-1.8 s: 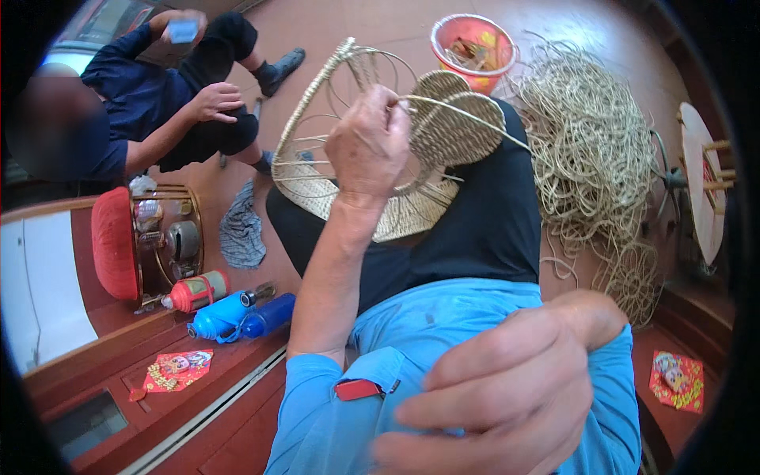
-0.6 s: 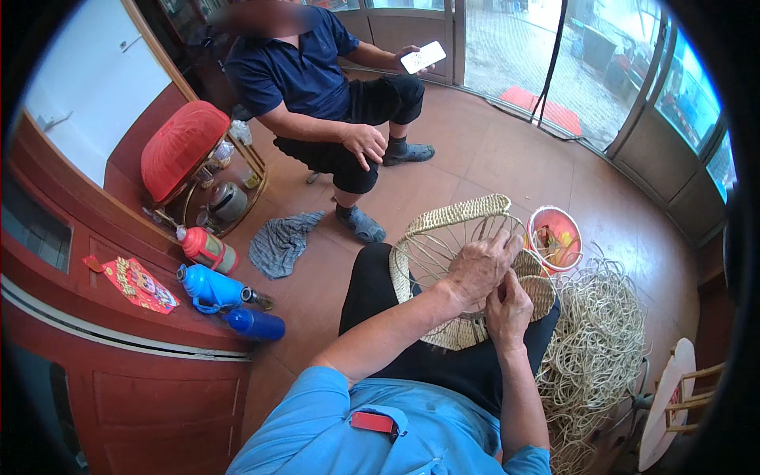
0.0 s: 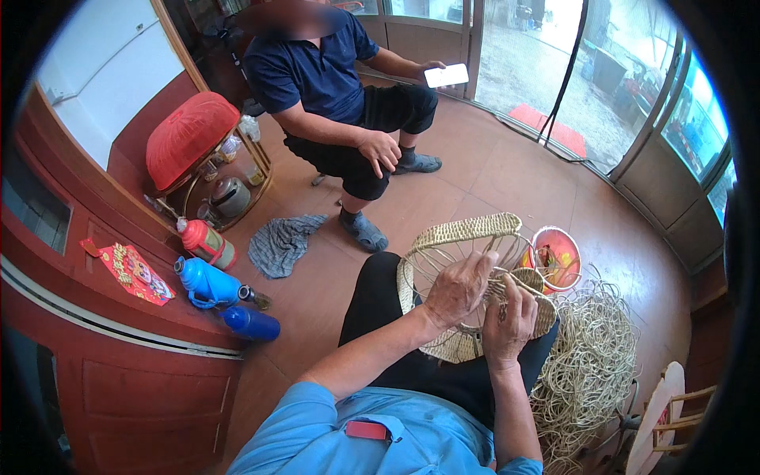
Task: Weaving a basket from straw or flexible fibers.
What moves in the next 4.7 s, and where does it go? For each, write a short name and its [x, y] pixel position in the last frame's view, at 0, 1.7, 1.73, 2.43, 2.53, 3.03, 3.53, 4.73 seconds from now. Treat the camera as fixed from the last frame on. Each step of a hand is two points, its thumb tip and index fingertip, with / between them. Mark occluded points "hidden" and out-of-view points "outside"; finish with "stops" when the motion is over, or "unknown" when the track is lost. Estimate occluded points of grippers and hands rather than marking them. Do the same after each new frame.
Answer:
long straw weaving strand: [503, 271] [478, 271] [480, 272] [370, 248] [358, 251] [408, 292] [458, 265] [340, 297]
left hand: [481, 279]/[492, 254] [476, 267]/[469, 260] [476, 268]/[471, 261] [276, 212]/[280, 216] [244, 216]/[247, 219] [356, 243]/[357, 232] [445, 272]/[451, 258] [175, 255]/[167, 257]
right hand: [497, 300]/[506, 276] [474, 300]/[487, 276] [477, 300]/[489, 276] [470, 277]/[470, 271] [473, 279]/[475, 272] [481, 275]/[484, 267] [479, 276]/[485, 266] [475, 270]/[481, 266]

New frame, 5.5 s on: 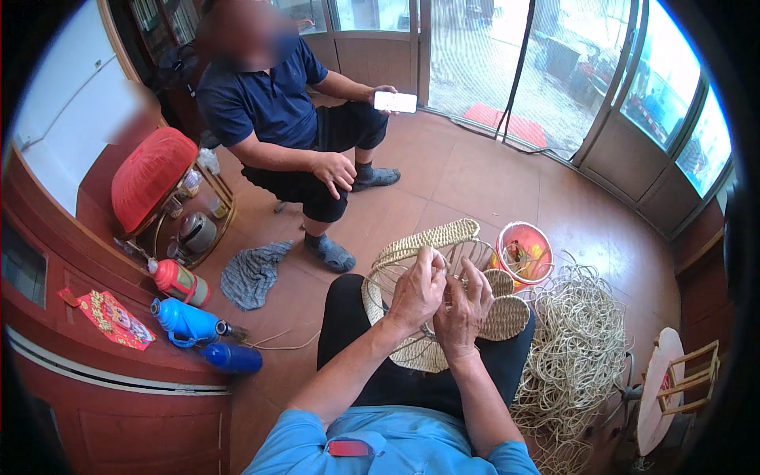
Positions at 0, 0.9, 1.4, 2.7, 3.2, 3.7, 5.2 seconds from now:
long straw weaving strand: [386, 309] [296, 308] [401, 296] [369, 298] [339, 311] [333, 312] [477, 315]
left hand: [443, 270]/[436, 260] [169, 316]/[173, 321] [362, 292]/[359, 281] [444, 300]/[447, 273] [450, 295]/[446, 276] [451, 296]/[448, 282] [477, 294]/[473, 288]
right hand: [443, 288]/[449, 277] [428, 283]/[431, 276] [443, 280]/[445, 273] [461, 275]/[465, 270] [460, 265]/[463, 249] [462, 272]/[460, 250] [490, 283]/[500, 258]

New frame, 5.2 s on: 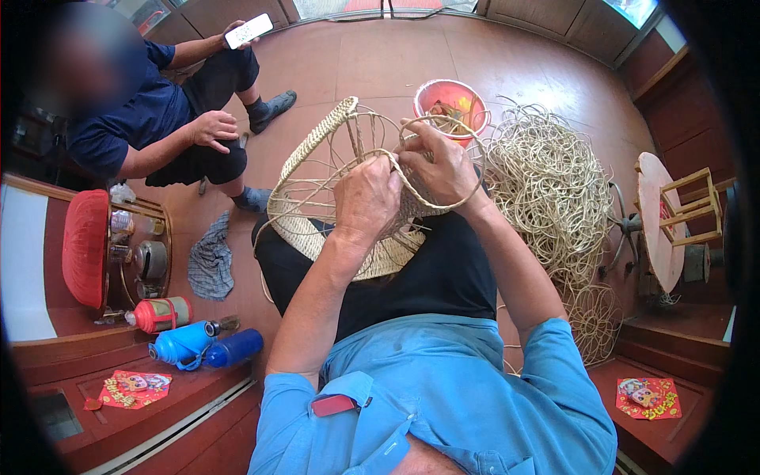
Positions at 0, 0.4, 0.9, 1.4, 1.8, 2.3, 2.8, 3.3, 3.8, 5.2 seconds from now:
long straw weaving strand: [410, 194] [415, 163] [502, 190] [493, 225] [400, 159] [462, 194] [428, 159] [413, 128] [497, 175] [415, 158]
left hand: [398, 171]/[392, 167] [404, 169]/[405, 152] [405, 174]/[407, 165] [410, 171]/[414, 163] [398, 172]/[397, 163] [390, 161]/[384, 157] [396, 166]/[392, 156] [402, 169]/[397, 162] [418, 162]/[413, 158] [382, 155]/[375, 154]
right hand: [407, 154]/[408, 124] [430, 157]/[427, 142] [621, 220]/[620, 219] [611, 267]/[617, 262] [414, 164]/[412, 151] [569, 189]/[570, 191] [443, 197]/[437, 168] [409, 158]/[411, 133] [593, 206]/[593, 202] [428, 211]/[419, 180]

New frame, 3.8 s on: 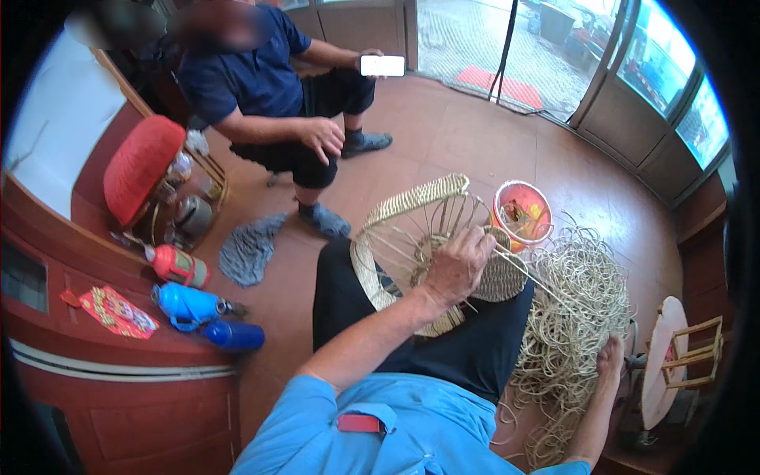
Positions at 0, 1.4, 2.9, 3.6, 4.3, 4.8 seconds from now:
long straw weaving strand: [540, 283] [487, 246] [430, 225] [428, 203] [410, 232] [322, 254]
left hand: [486, 250]/[484, 246] [461, 233]/[456, 231] [410, 229]/[416, 213] [425, 176]/[422, 176] [397, 227]/[389, 219] [193, 264]/[194, 272]
right hand: [612, 332]/[613, 329] [481, 294]/[485, 266] [442, 257]/[443, 231] [423, 260]/[429, 230] [428, 252]/[428, 232] [420, 248]/[418, 243]

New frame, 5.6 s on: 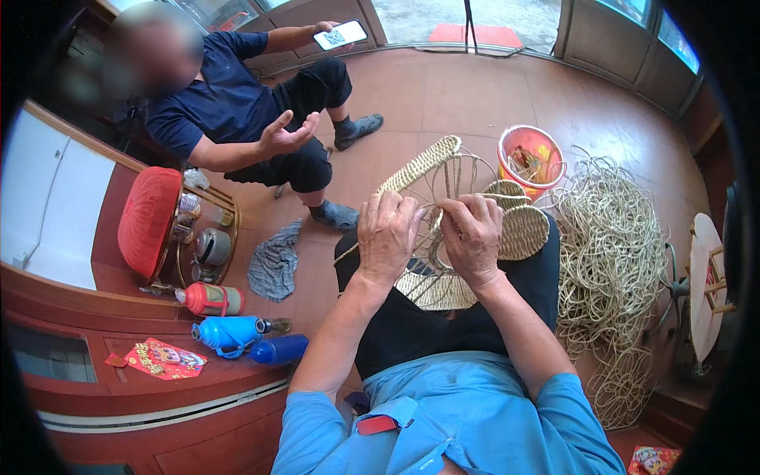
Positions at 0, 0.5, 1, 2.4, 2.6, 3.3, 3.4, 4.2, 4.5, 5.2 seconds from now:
long straw weaving strand: [425, 208] [325, 246] [350, 276] [346, 239] [316, 274] [397, 271] [396, 274] [355, 303] [353, 301] [359, 279]
left hand: [418, 214]/[412, 207] [237, 280]/[234, 289] [347, 314]/[355, 316] [257, 261]/[269, 266] [212, 323]/[223, 324] [374, 251]/[366, 235] [375, 252]/[367, 239] [272, 285]/[269, 287] [453, 295]/[457, 278] [452, 220]/[446, 192]
right hand: [443, 215]/[442, 205] [442, 204]/[445, 197] [443, 202]/[447, 199] [432, 209]/[436, 205] [433, 208]/[437, 202] [447, 205]/[447, 198] [447, 206]/[448, 198] [457, 205]/[454, 196] [461, 197]/[459, 188] [459, 187]/[460, 182]

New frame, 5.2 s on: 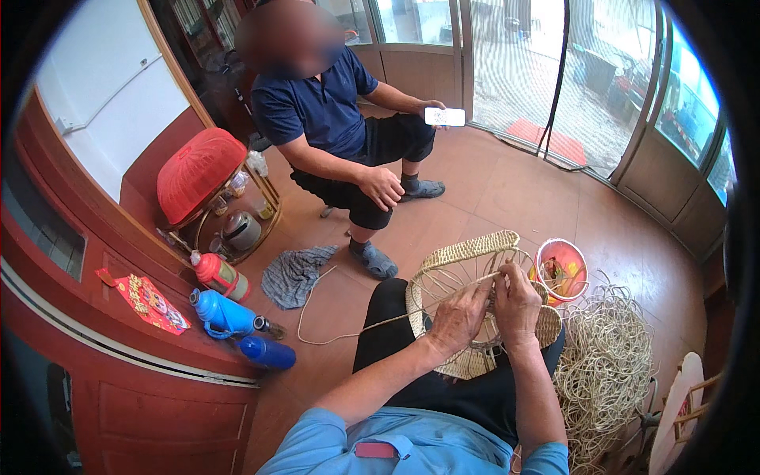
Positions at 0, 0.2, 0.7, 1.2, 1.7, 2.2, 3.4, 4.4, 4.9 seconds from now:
long straw weaving strand: [386, 321] [389, 307] [389, 304] [405, 302] [539, 257] [530, 292] [531, 241] [563, 331] [568, 368]
left hand: [484, 301]/[489, 276] [489, 307]/[491, 282] [490, 302]/[489, 284] [496, 297]/[500, 285] [510, 292]/[514, 287] [518, 299]/[514, 301] [516, 304]/[512, 301] [524, 306]/[523, 303] [525, 305]/[526, 300]
right hand: [501, 276]/[503, 272] [501, 274]/[504, 266] [505, 282]/[509, 255] [528, 300]/[530, 294] [575, 299]/[582, 292] [561, 308]/[570, 291] [522, 285]/[522, 273] [641, 372]/[642, 366] [625, 447]/[618, 449]

